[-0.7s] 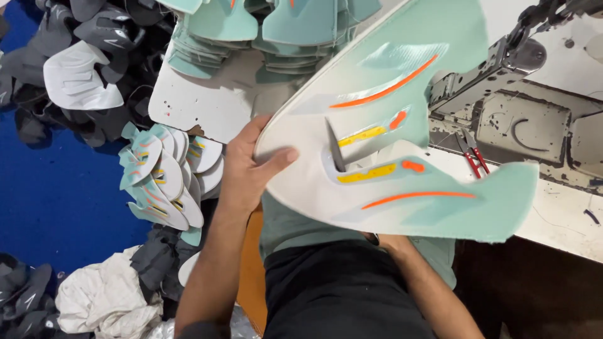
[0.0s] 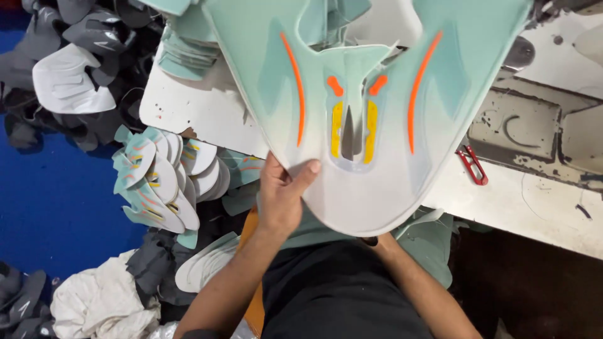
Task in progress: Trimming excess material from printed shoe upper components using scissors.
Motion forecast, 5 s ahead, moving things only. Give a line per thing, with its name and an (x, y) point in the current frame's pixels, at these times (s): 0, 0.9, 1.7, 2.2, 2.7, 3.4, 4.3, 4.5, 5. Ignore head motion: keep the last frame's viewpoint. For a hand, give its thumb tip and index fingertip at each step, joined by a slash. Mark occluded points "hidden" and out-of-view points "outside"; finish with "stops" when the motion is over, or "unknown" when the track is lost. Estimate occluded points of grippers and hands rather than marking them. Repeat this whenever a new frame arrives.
mint and white shoe upper: (354, 132) (356, 152) (362, 175) (339, 180) (340, 182) (153, 183) stops
mint and white shoe upper: hidden hidden hidden hidden hidden hidden (305, 45) (315, 64) (322, 75)
large black-handled scissors: (350, 143) (353, 152) (363, 156) (354, 157) (350, 158) (352, 146) (357, 156) stops
left hand: (318, 167)/(307, 142) (313, 163)/(310, 142) (317, 164)/(315, 145) (299, 160)/(299, 136) (294, 171)/(291, 149) (88, 155)/(39, 171) (263, 102)/(245, 72) (300, 137)/(282, 105) (316, 145)/(308, 121)
right hand: (345, 212)/(340, 199) (371, 205)/(366, 192) (394, 201)/(386, 191) (398, 197)/(388, 189) (372, 198)/(377, 176) (343, 181)/(343, 193) (350, 187)/(350, 200) (346, 201)/(339, 203) (341, 210)/(341, 183)

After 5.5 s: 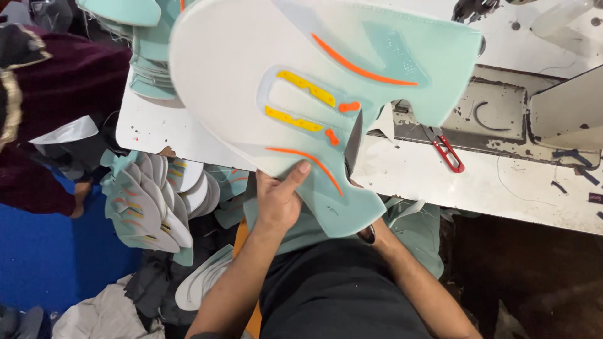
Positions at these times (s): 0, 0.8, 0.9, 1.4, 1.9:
mint and white shoe upper: (303, 105) (329, 108) (331, 109) (339, 120) (342, 123)
large black-handled scissors: (352, 160) (359, 167) (358, 170) stops
right hand: (333, 204)/(330, 188) (363, 208)/(360, 205) (364, 211)/(362, 212) (358, 211)/(359, 211) (354, 208)/(352, 202)

